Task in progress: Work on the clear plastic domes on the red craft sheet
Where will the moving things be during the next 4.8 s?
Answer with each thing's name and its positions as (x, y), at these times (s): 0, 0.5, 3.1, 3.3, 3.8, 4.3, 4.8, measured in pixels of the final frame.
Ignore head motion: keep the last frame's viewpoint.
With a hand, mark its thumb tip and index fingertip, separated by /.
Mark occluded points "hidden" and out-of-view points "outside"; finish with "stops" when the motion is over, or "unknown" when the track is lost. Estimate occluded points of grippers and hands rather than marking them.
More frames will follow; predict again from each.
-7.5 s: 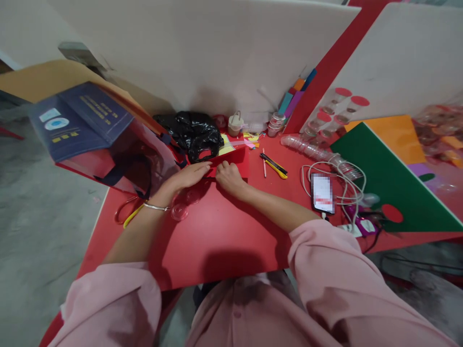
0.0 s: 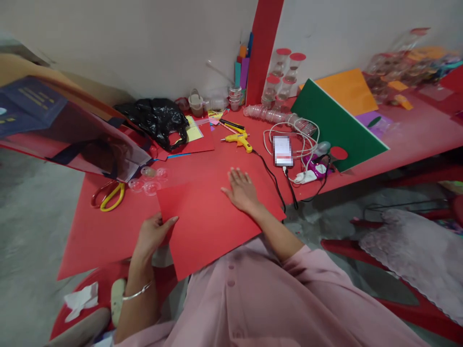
large red craft sheet: (210, 214) (215, 210) (81, 136) (85, 146) (107, 139) (211, 201) (209, 202)
left hand: (177, 217)/(170, 217) (219, 205)/(217, 190) (80, 222)/(52, 198) (91, 218)/(73, 204) (116, 201)/(100, 186) (179, 218)/(179, 210) (181, 217)/(179, 206)
right hand: (221, 190)/(226, 174) (215, 189)/(219, 175) (192, 250)/(179, 236) (232, 179)/(236, 164) (174, 232)/(168, 213) unknown

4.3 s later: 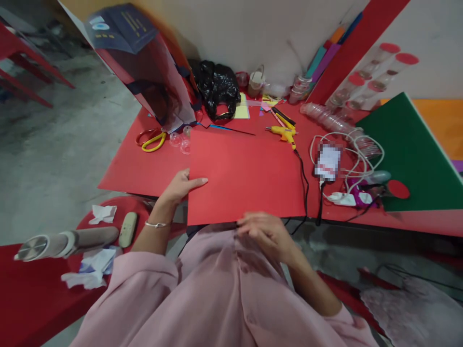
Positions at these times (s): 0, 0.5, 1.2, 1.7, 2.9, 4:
large red craft sheet: (242, 177) (237, 179) (239, 182) (245, 140) hidden (246, 184)
left hand: (210, 179)/(209, 173) (210, 179)/(208, 170) (206, 173)/(199, 184) (181, 157)/(190, 155) unknown

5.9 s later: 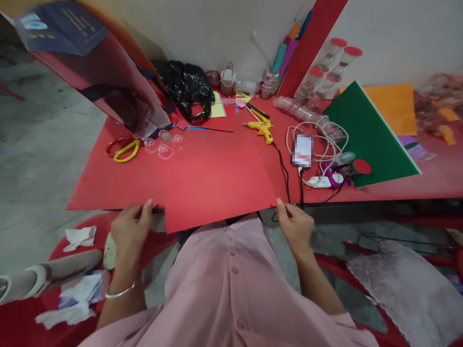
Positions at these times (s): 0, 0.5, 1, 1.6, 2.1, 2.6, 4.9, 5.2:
large red craft sheet: (216, 185) (218, 195) (144, 129) (121, 72) (126, 64) (122, 60) (224, 164) (224, 164)
right hand: (275, 200)/(272, 206) (261, 216)/(263, 218) (259, 195)/(268, 178) (233, 151)/(233, 143) (207, 158)/(215, 141) (193, 168)/(189, 167) (222, 201)/(217, 177) (245, 175)/(236, 146)

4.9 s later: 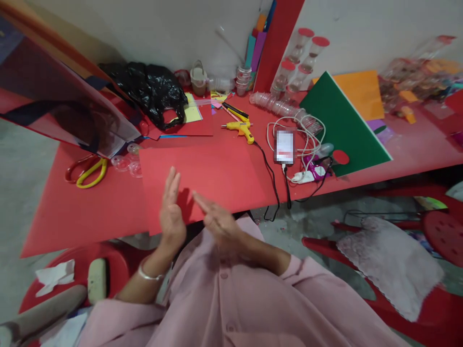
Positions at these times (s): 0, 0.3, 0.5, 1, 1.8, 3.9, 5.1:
left hand: (174, 205)/(179, 179) (223, 227)/(238, 197) (231, 205)/(244, 178) (208, 202)/(207, 185) (155, 165)/(158, 151) (217, 176)/(218, 165) (226, 202)/(225, 188)
right hand: (205, 222)/(197, 195) (224, 194)/(212, 160) (239, 211)/(228, 180) (239, 200)/(234, 191) (228, 187)/(229, 175) (260, 161)/(260, 160) (233, 190)/(216, 179)

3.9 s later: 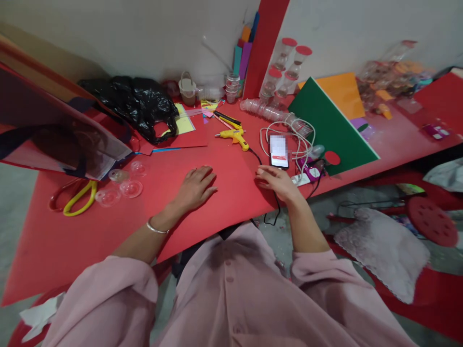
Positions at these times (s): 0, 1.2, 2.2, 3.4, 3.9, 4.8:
large red craft sheet: (206, 202) (197, 201) (188, 193) (193, 193) (202, 198) (207, 195)
left hand: (216, 188)/(216, 176) (228, 215)/(226, 200) (216, 213)/(215, 228) (221, 213)/(222, 217) (232, 218)/(231, 205) (191, 199)/(187, 188)
right hand: (258, 169)/(257, 168) (237, 206)/(217, 193) (213, 158)/(224, 146) (230, 170)/(237, 157) (270, 160)/(264, 160) (232, 196)/(232, 181)

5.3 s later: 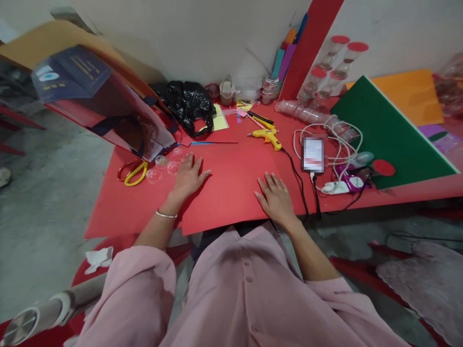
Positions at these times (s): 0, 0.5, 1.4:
left hand: (209, 171)/(201, 158) (210, 167)/(196, 156) (249, 179)/(246, 163)

